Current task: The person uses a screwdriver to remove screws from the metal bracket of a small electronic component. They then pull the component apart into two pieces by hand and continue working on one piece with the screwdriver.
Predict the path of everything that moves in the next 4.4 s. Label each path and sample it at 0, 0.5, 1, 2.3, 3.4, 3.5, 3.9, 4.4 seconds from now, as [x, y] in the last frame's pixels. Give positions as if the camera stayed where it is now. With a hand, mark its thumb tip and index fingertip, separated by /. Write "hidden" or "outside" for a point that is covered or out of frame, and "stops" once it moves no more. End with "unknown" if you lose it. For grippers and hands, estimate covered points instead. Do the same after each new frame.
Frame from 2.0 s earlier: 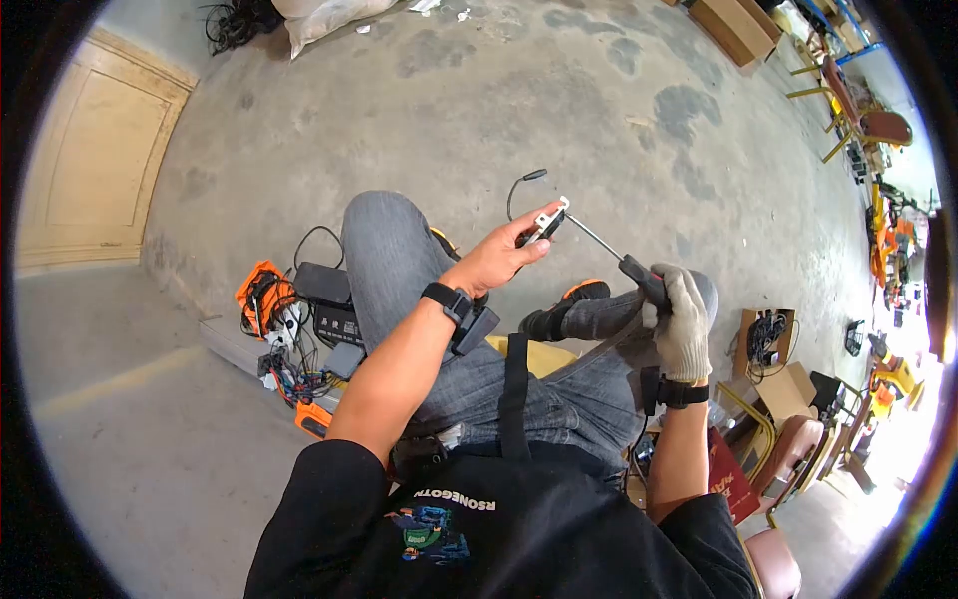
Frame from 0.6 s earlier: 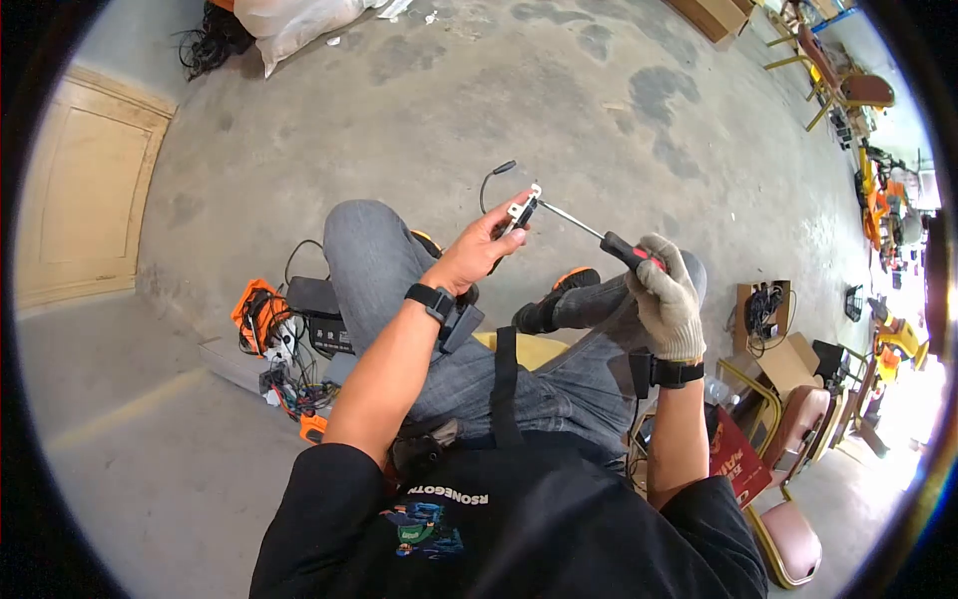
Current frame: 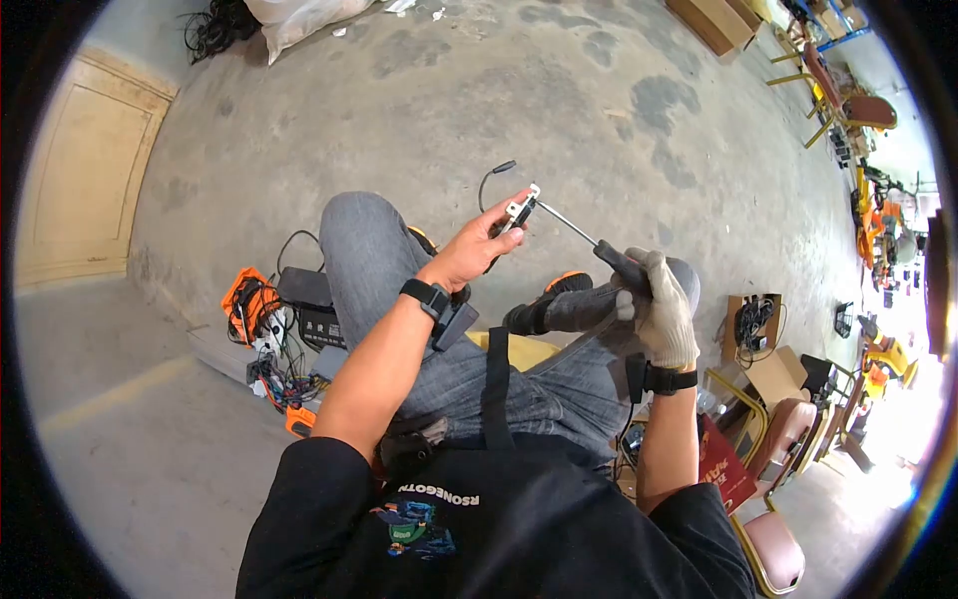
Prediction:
black and red screwdriver: [602, 249] [605, 251] [604, 251] [603, 246] [636, 237] [627, 228] [596, 217] [592, 217]
black and white electronic module with short cable: [509, 225] [512, 224] [513, 225] [513, 223] [522, 236] stops
left hand: [523, 237]/[530, 197] [524, 237]/[530, 194] [522, 237]/[527, 193] [523, 232]/[524, 191] [534, 252]/[543, 211] [536, 256]/[545, 213] [540, 259]/[553, 217] [539, 257]/[553, 218]
right hand: [637, 279]/[630, 260] [640, 272]/[634, 256] [645, 271]/[643, 251] [646, 267]/[637, 252] [611, 269]/[598, 243] [591, 245]/[584, 237] [567, 224]/[560, 222] [563, 228]/[560, 233]

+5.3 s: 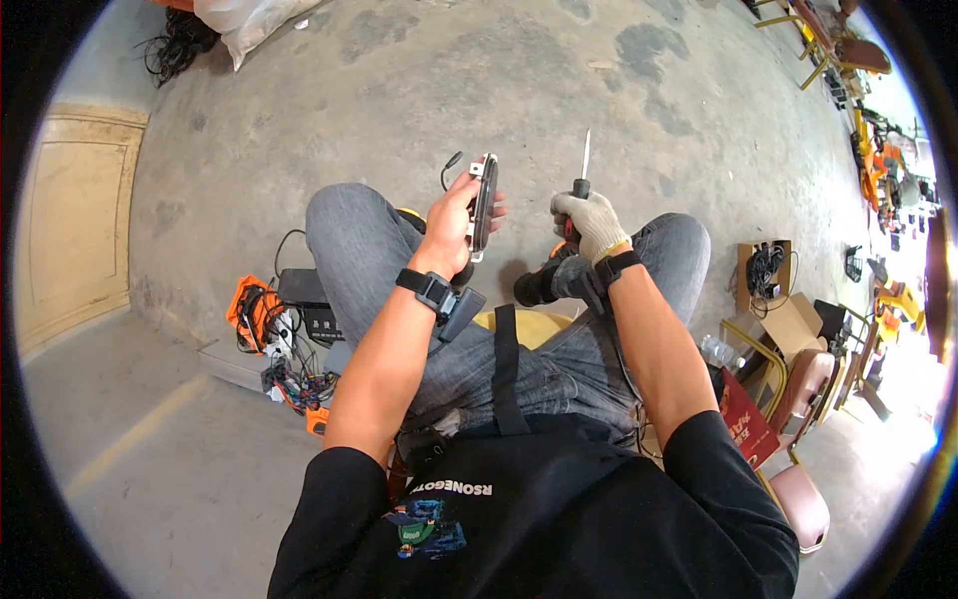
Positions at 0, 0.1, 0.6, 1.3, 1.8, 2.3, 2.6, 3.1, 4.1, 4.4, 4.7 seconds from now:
black and red screwdriver: [582, 186] [586, 181] [611, 184] [588, 227] [584, 236] [578, 241] [580, 241] [584, 235] [590, 227] stops
right hand: [556, 201]/[559, 206] [559, 194]/[559, 197] [594, 197]/[591, 201] [623, 251]/[610, 234] [619, 253]/[600, 241] [625, 244]/[598, 253] [615, 250]/[600, 248] [623, 249]/[611, 241] [637, 235]/[622, 225] [648, 229]/[628, 225] [646, 234]/[634, 217]

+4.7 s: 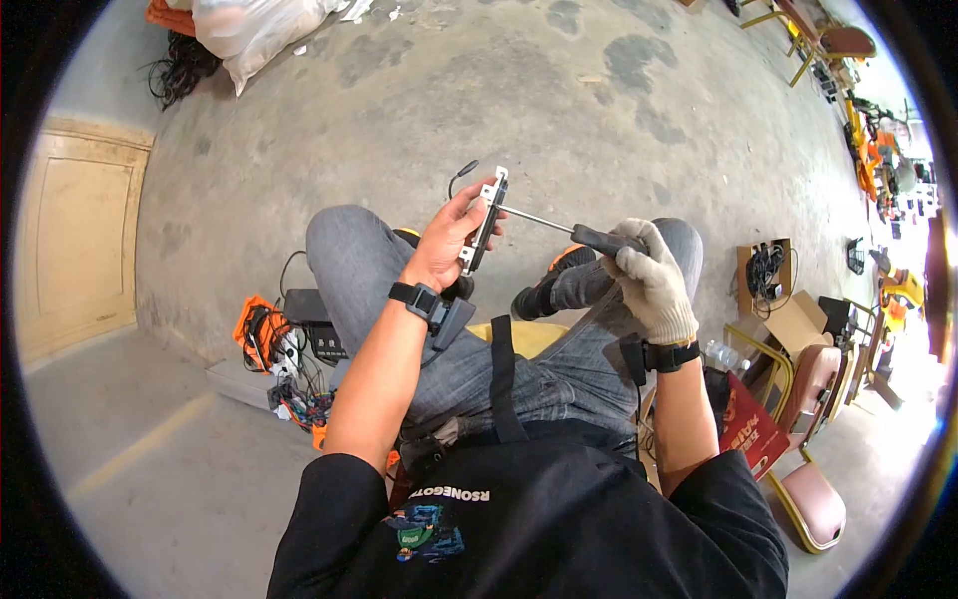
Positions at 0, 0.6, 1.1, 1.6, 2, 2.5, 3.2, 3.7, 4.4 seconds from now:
black and red screwdriver: [578, 234] [577, 237] [576, 234] [577, 236] [575, 238] [576, 237] [578, 229] [578, 233] [603, 213]
right hand: [631, 238]/[619, 223] [634, 235]/[617, 226] [631, 237]/[617, 224] [625, 243]/[607, 242] [625, 250]/[611, 231] [616, 252]/[607, 239] [630, 234]/[616, 223] [621, 257]/[620, 231] [590, 255]/[577, 226]

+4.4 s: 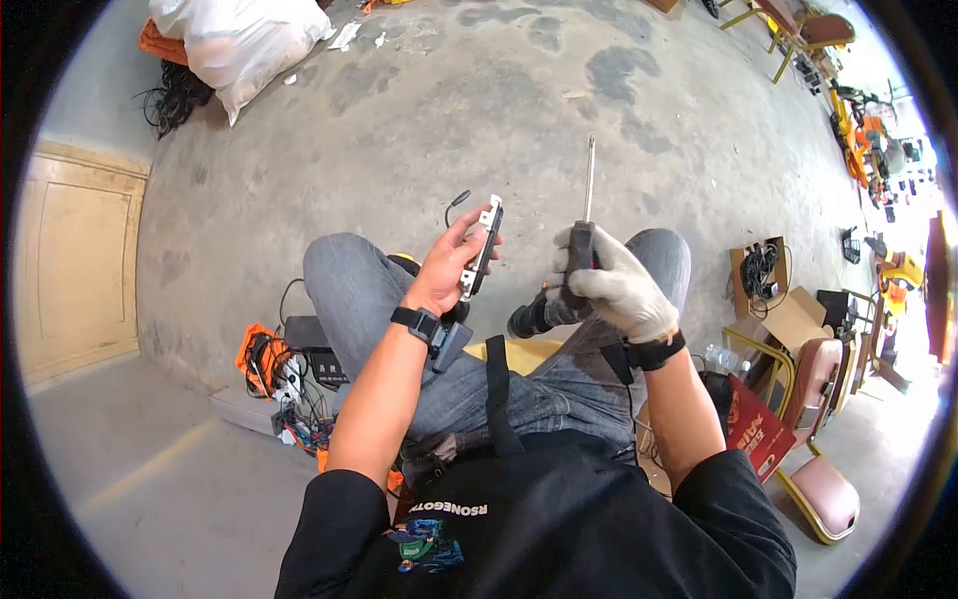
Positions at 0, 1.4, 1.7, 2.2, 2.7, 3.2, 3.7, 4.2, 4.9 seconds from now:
black and red screwdriver: [584, 229] [513, 237] [510, 240] [512, 243] [518, 238] [528, 239] stops
black and white electronic module with short cable: [482, 249] [492, 269] [490, 268] [492, 276] [491, 281] [498, 277] stops
left hand: [483, 229]/[489, 209] [495, 248]/[500, 223] [490, 249]/[497, 225] [497, 253]/[504, 234] [496, 258]/[502, 246] [510, 253]/[513, 245] [511, 251]/[511, 244] stops
right hand: [573, 270]/[560, 243] [515, 254]/[529, 239] [517, 258]/[527, 239] [513, 260]/[527, 246] [514, 259]/[527, 253] [518, 253]/[526, 247] stops

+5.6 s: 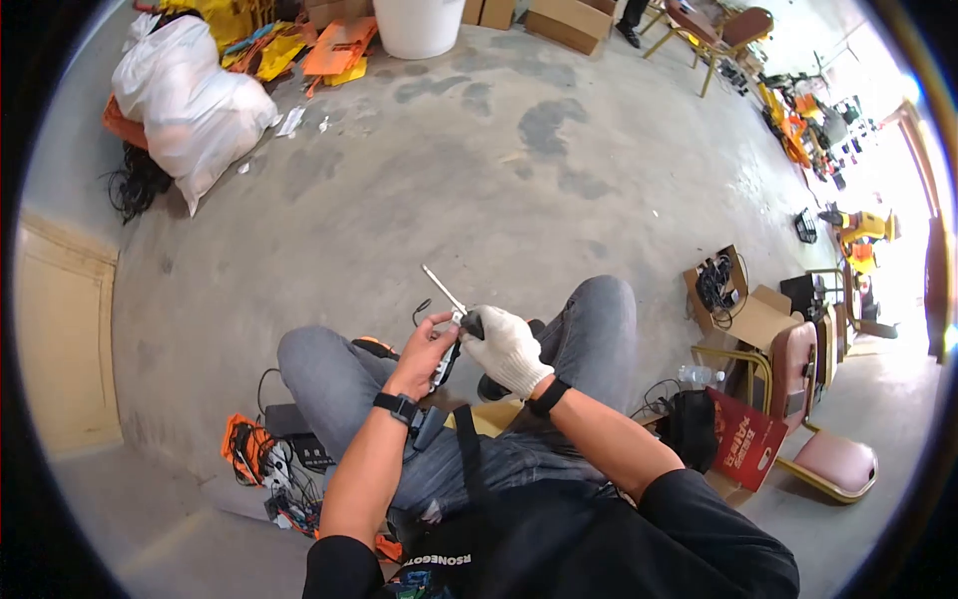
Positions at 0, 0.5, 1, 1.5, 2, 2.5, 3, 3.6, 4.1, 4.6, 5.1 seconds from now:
black and red screwdriver: [470, 317] [474, 315] [496, 305] [494, 308] [478, 320] [479, 319] [525, 291] [544, 284] [540, 285] [531, 283] [493, 317]
black and white electronic module with short cable: [445, 355] [446, 347] [440, 314] [439, 316] [443, 313] [441, 314] [410, 314] [427, 285] [428, 286] [420, 269] [402, 297]
left hand: [458, 325]/[456, 317] [452, 320]/[455, 315] [438, 321]/[441, 290] [449, 322]/[447, 296] [465, 328]/[451, 302] [462, 327]/[457, 313] [431, 318]/[426, 317] [436, 294]/[427, 289] [435, 294]/[427, 290] [408, 254]/[423, 262] [383, 292]/[401, 280]
right hand: [465, 331]/[473, 320] [465, 328]/[471, 318] [481, 318]/[478, 331] [477, 324]/[478, 331] [467, 338]/[475, 332] [462, 336]/[465, 337] [506, 304]/[503, 311] [529, 288]/[524, 296] [525, 291]/[519, 299] [523, 299]/[514, 295] [515, 345]/[507, 317]

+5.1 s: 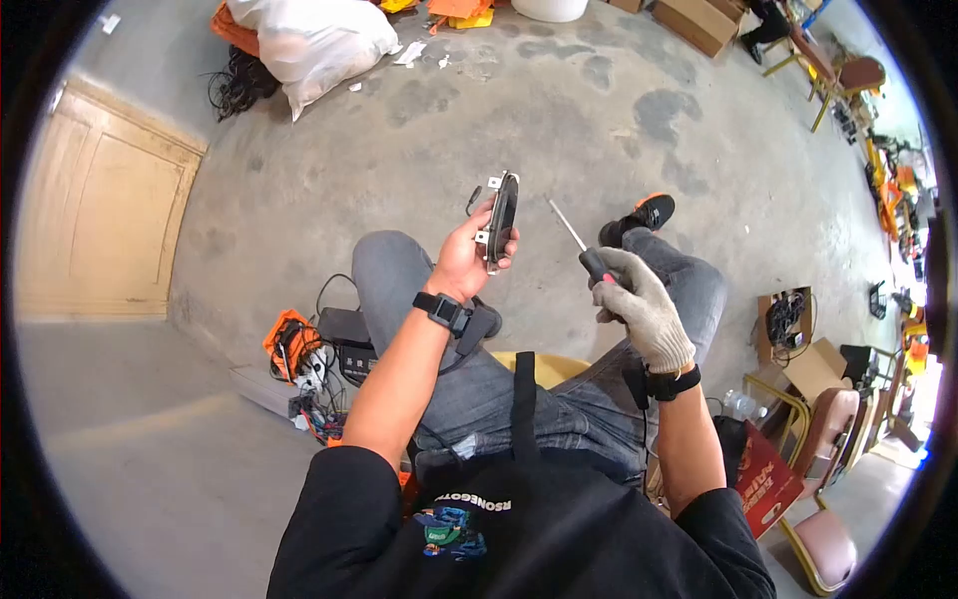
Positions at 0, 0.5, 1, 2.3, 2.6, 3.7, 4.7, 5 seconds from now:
black and red screwdriver: [588, 256] [572, 254] [565, 268] [566, 274] [568, 270] [576, 267] stops
left hand: [484, 209]/[504, 203] [479, 214]/[500, 220] [487, 216]/[500, 213] [495, 219]/[505, 209] [494, 220]/[504, 208] [503, 225]/[509, 213] stops
right hand: [603, 288]/[600, 262] [611, 264]/[597, 253] [599, 282]/[589, 270] [605, 272]/[591, 277] [610, 272]/[596, 270] [621, 264]/[606, 262] stops

